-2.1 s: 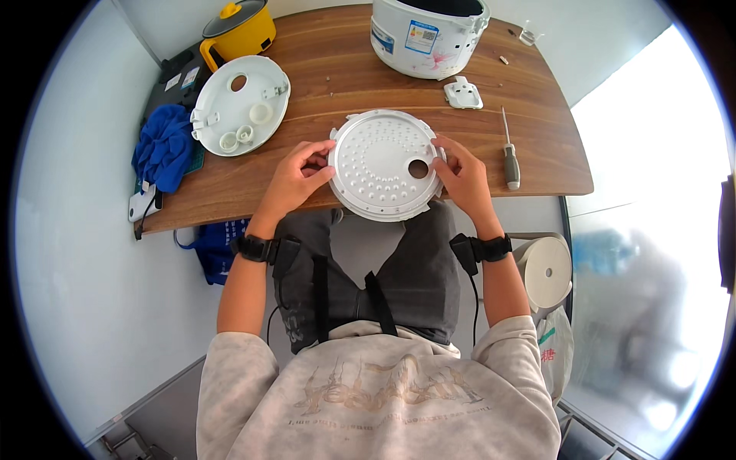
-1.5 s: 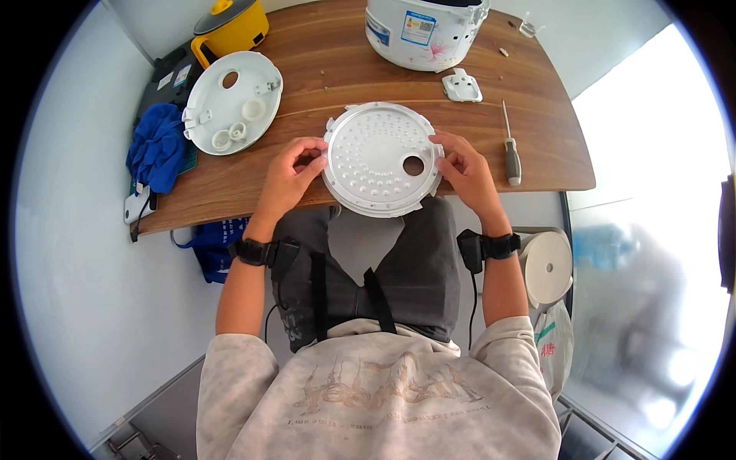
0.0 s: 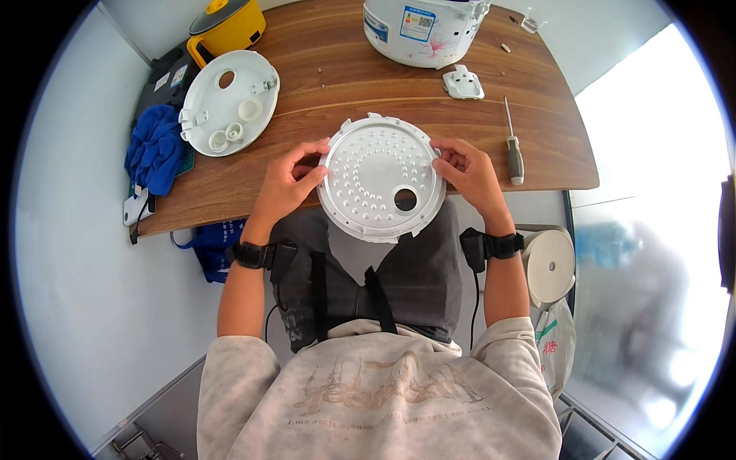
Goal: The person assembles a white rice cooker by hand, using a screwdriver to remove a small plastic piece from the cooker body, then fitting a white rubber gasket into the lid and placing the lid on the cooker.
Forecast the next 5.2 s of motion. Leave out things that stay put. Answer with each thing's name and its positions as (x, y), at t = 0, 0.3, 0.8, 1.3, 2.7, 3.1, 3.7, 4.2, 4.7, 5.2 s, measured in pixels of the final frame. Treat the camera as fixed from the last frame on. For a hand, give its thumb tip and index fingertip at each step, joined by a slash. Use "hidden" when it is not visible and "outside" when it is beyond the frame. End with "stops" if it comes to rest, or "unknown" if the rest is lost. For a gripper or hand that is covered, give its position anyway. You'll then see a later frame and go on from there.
right hand: (433, 164)/(432, 147) (434, 162)/(433, 144) (438, 162)/(437, 146) (435, 202)/(442, 163) (439, 200)/(436, 168) (438, 201)/(436, 171) (437, 198)/(438, 169) (436, 196)/(440, 166) (436, 191)/(441, 162) (437, 189)/(440, 161)

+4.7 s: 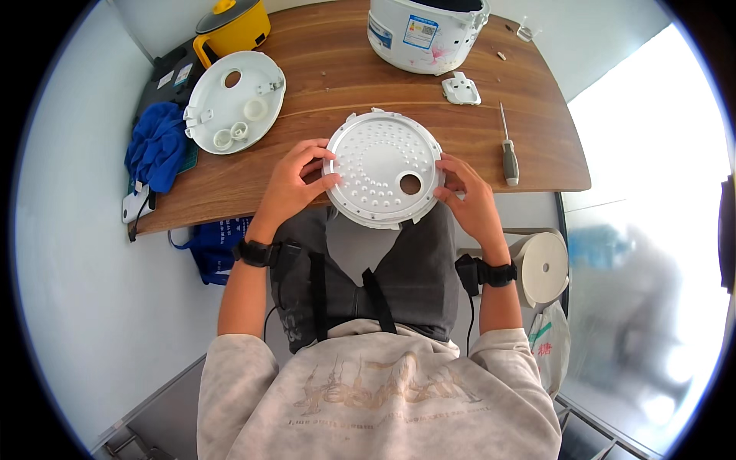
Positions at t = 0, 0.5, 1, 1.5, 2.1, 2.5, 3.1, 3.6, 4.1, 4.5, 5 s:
left hand: (335, 177)/(333, 159) (333, 174)/(333, 160) (328, 168)/(332, 160) (327, 170)/(333, 163) (326, 159)/(332, 160) (325, 158)/(331, 153) (332, 161)/(334, 146) (336, 165)/(335, 142) stops
right hand: (435, 190)/(439, 163) (435, 189)/(439, 163) (435, 189)/(440, 163) (434, 192)/(438, 172) (434, 194)/(438, 174) (433, 194)/(439, 173) (433, 192)/(440, 167) (430, 188)/(442, 163) (430, 187)/(441, 158) (431, 169)/(435, 143) (429, 171)/(432, 144)

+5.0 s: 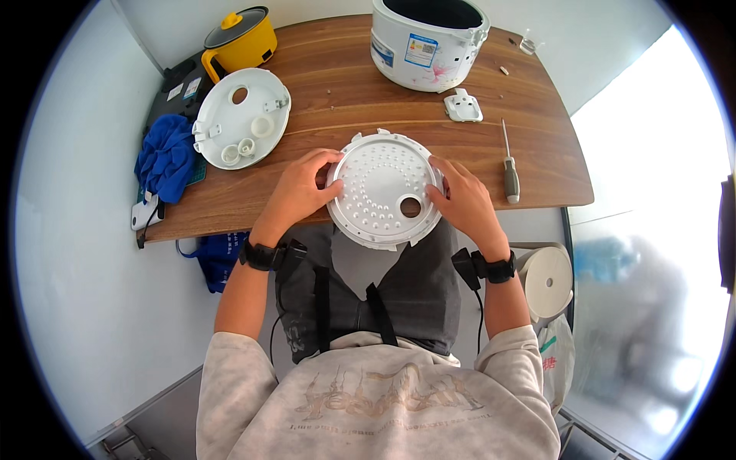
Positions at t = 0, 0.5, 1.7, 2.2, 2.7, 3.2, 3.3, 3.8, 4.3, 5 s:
small screw: (329, 91) (329, 91) (329, 91) (329, 91) (329, 91) (327, 91) (326, 92) (325, 92) (380, 161) (378, 209)
left hand: (339, 184)/(340, 159) (340, 184)/(342, 156) (342, 181)/(349, 153) (341, 181)/(348, 154) (340, 182)/(348, 151) (324, 100)/(329, 92) (320, 96)/(324, 88) (323, 93)/(322, 92) (381, 159)/(372, 148) (381, 205)/(366, 193)
right hand: (431, 189)/(435, 162) (435, 190)/(437, 165) (436, 193)/(438, 163) (432, 200)/(438, 167) (434, 199)/(439, 165) (438, 192)/(442, 167) (438, 192)/(442, 168) (436, 195)/(441, 171) (441, 193)/(445, 169) (391, 212)/(387, 202)

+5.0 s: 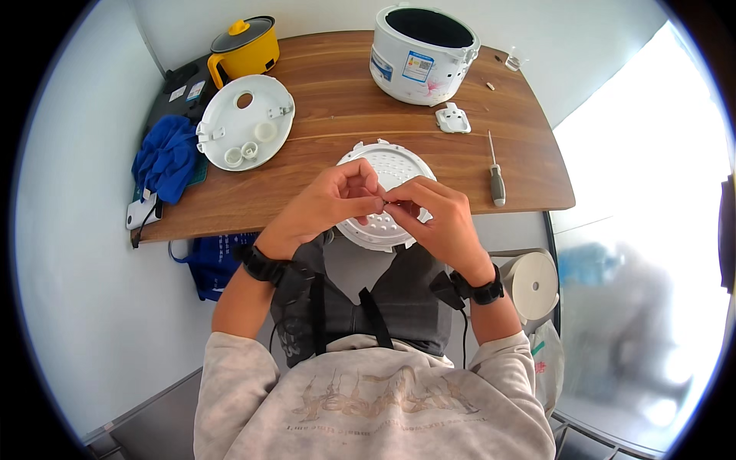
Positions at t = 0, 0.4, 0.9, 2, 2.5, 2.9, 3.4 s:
small screw: (384, 204) (405, 147) (395, 146) stops
left hand: (383, 203)/(369, 193) (356, 181)/(350, 165) (391, 202)/(384, 166) stops
right hand: (392, 210)/(389, 200) (413, 149)/(413, 146) (405, 146)/(401, 143) stops

